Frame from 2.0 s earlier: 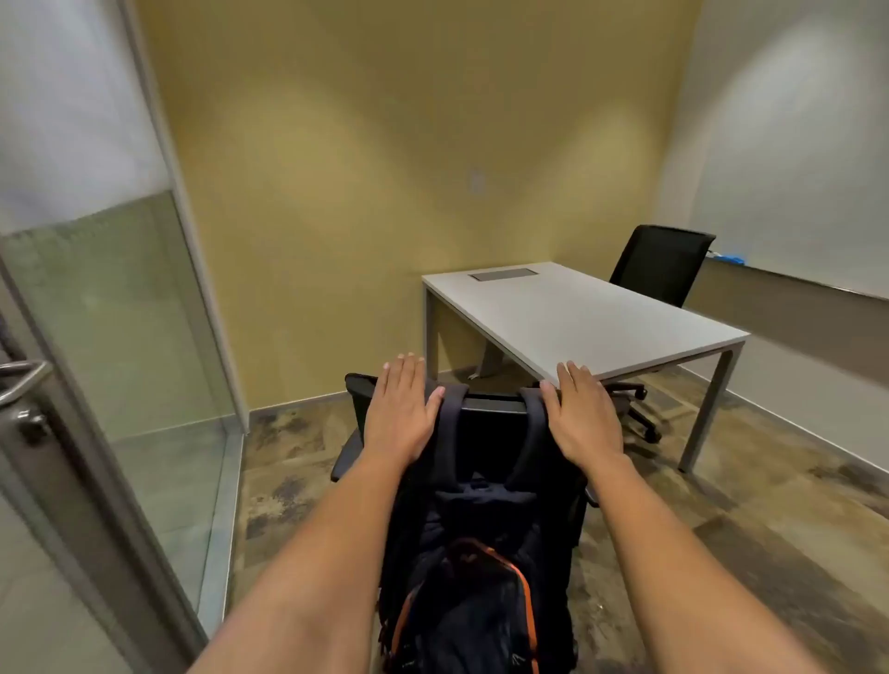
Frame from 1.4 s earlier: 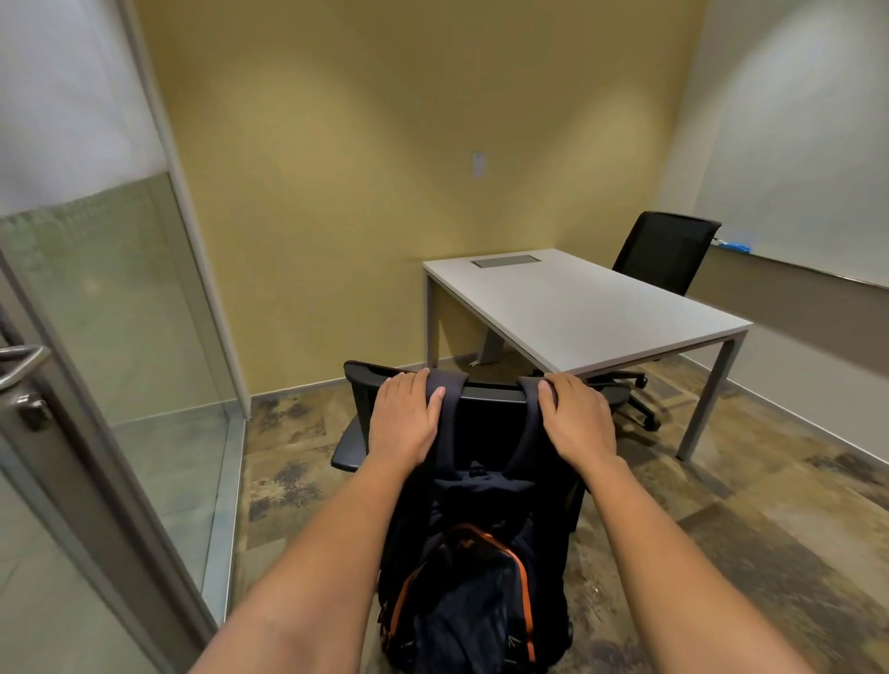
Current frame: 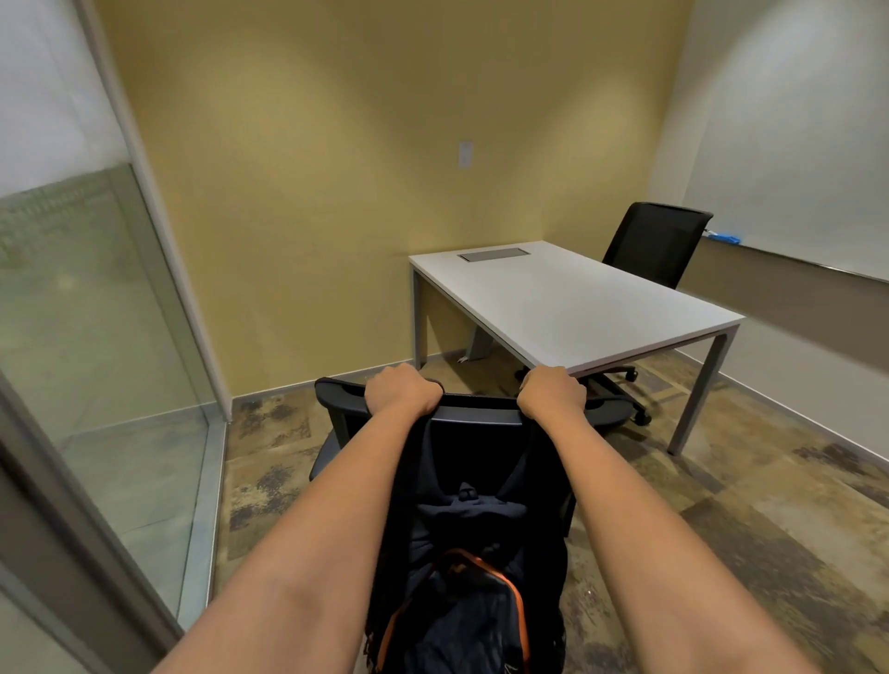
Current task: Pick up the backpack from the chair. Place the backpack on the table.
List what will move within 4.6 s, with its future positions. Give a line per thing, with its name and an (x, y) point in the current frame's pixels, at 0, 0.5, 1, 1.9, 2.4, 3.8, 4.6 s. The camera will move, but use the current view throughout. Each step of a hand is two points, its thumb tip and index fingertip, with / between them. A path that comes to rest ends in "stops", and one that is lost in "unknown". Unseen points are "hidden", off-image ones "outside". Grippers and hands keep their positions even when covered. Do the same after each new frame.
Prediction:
black backpack with orange trim: (468, 584) (499, 585) (505, 587) (408, 615) (332, 651) (176, 326) (223, 237)
left hand: (428, 390)/(414, 393) (433, 388)/(424, 392) (428, 385)/(414, 387) (367, 381)/(347, 397) (320, 406)/(289, 415) (138, 213)/(141, 235) (203, 151)/(205, 171)
right hand: (533, 395)/(533, 387) (623, 379)/(600, 369) (659, 394)/(644, 372) (576, 480)/(582, 484) (318, 468)/(330, 456) (200, 143)/(226, 163) (292, 197)/(291, 208)

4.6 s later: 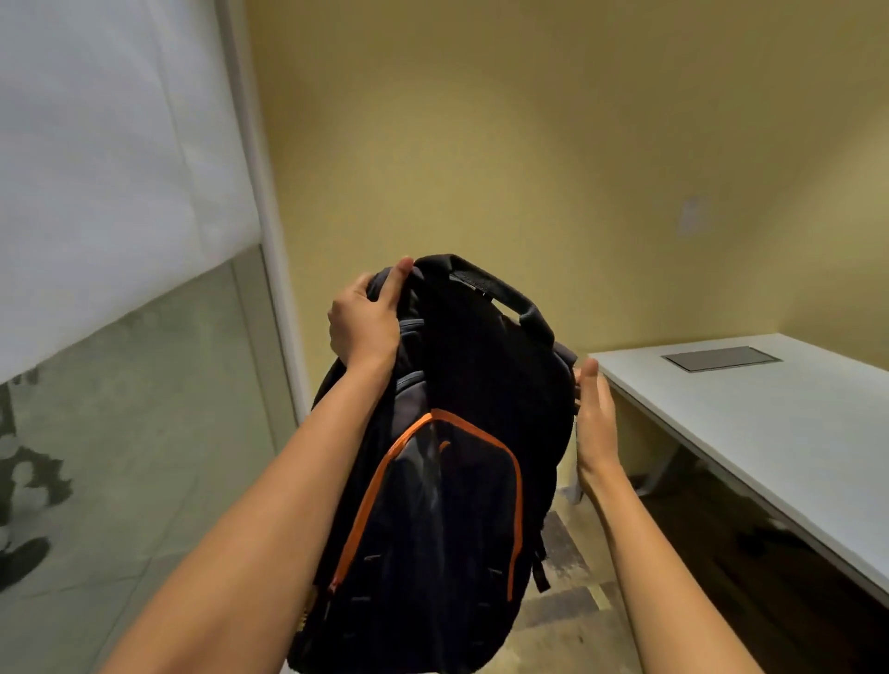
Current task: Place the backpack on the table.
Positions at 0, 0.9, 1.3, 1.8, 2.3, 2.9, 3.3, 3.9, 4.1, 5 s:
black backpack with orange trim: (438, 475) (522, 335) (575, 286) (626, 284) (663, 265) (665, 266) (660, 280) (659, 288) (659, 284) (658, 295)
left hand: (404, 254)/(396, 294) (472, 247)/(471, 261) (540, 239)/(537, 240) (601, 219)/(597, 226) (634, 216)/(628, 221) (639, 220)/(633, 227) (634, 237)/(627, 247) (635, 245)/(619, 245) (633, 242)/(617, 244) (643, 284)/(640, 269)
right hand: (588, 358)/(553, 363) (568, 260)/(567, 262) (626, 217)/(627, 220) (687, 215)/(688, 221) (712, 206)/(711, 209) (706, 212)/(706, 214) (692, 229)/(692, 234) (692, 255)/(699, 261) (694, 248)/(700, 256) (687, 292)/(701, 279)

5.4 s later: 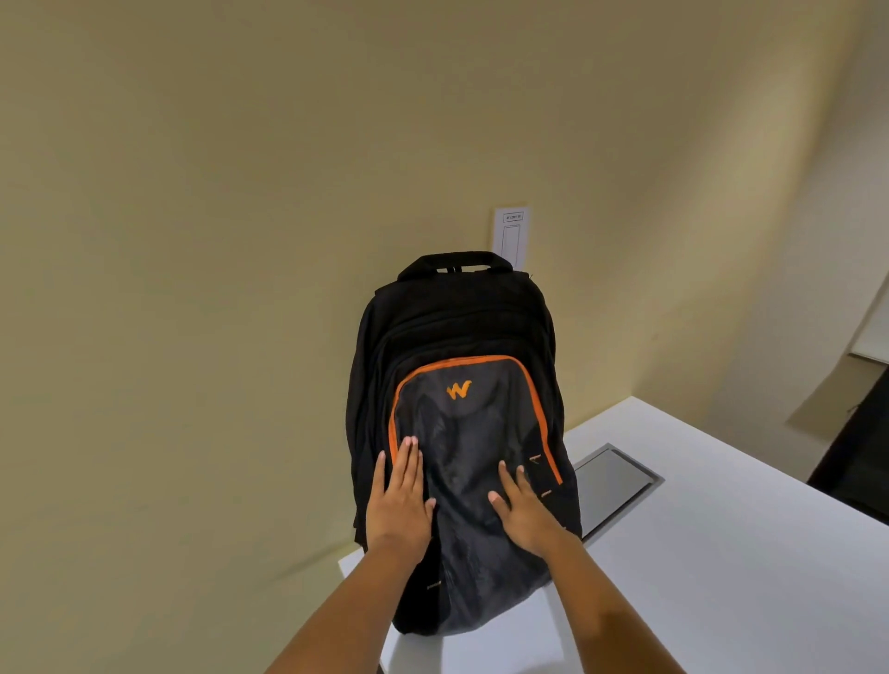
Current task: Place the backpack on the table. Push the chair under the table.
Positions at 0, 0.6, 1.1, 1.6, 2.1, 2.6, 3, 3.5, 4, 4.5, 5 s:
left hand: (434, 486)/(417, 440) (434, 499)/(416, 452) (398, 562)/(385, 501) outside outside unknown
right hand: (491, 493)/(502, 462) (501, 486)/(528, 448) (487, 558)/(530, 510) outside unknown

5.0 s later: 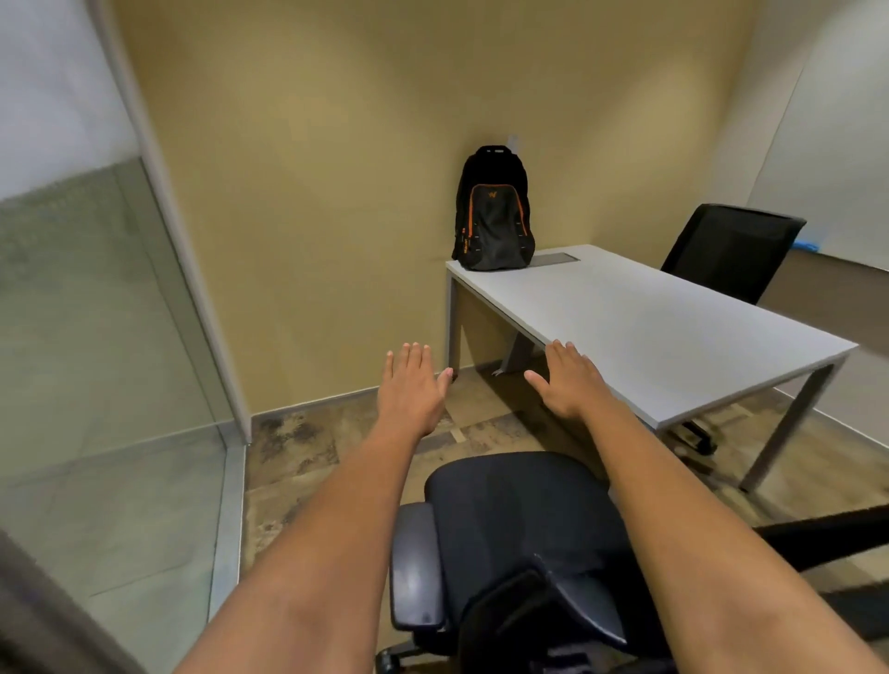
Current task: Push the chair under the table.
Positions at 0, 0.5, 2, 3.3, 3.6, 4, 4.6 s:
black mesh office chair: (556, 591) (556, 591) outside (599, 526) (546, 492) (507, 447) (481, 380)
left hand: (446, 367)/(423, 341) (526, 438)/(481, 402) (751, 508)/(703, 517) (561, 393)/(543, 401) (517, 370)/(506, 377) (485, 338)/(477, 353) (466, 294)/(462, 311)
right hand: (528, 369)/(549, 340) (640, 433)/(654, 388) (883, 479)/(819, 491) (678, 388)/(649, 402) (631, 376)/(604, 384) (592, 350)/(571, 360) (553, 307)/(539, 318)

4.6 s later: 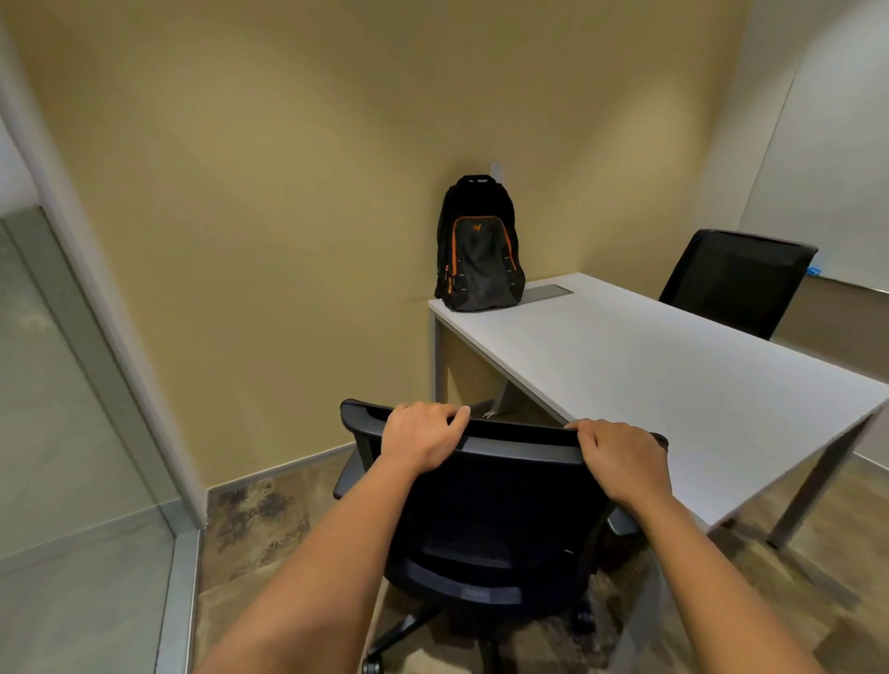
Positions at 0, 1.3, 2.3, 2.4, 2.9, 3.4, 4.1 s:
black mesh office chair: (493, 531) (412, 387) (411, 335) (411, 332) (428, 325) (448, 317) (443, 318)
left hand: (464, 402)/(459, 419) (418, 311)/(425, 320) (428, 278)/(435, 289) (429, 277)/(435, 288) (446, 273)/(452, 283) (463, 265)/(469, 275) (457, 267)/(463, 278)
right hand: (588, 419)/(565, 425) (482, 338)/(485, 357) (464, 302)/(472, 316) (463, 300)/(470, 314) (481, 294)/(486, 308) (499, 286)/(500, 304) (496, 289)/(502, 303)

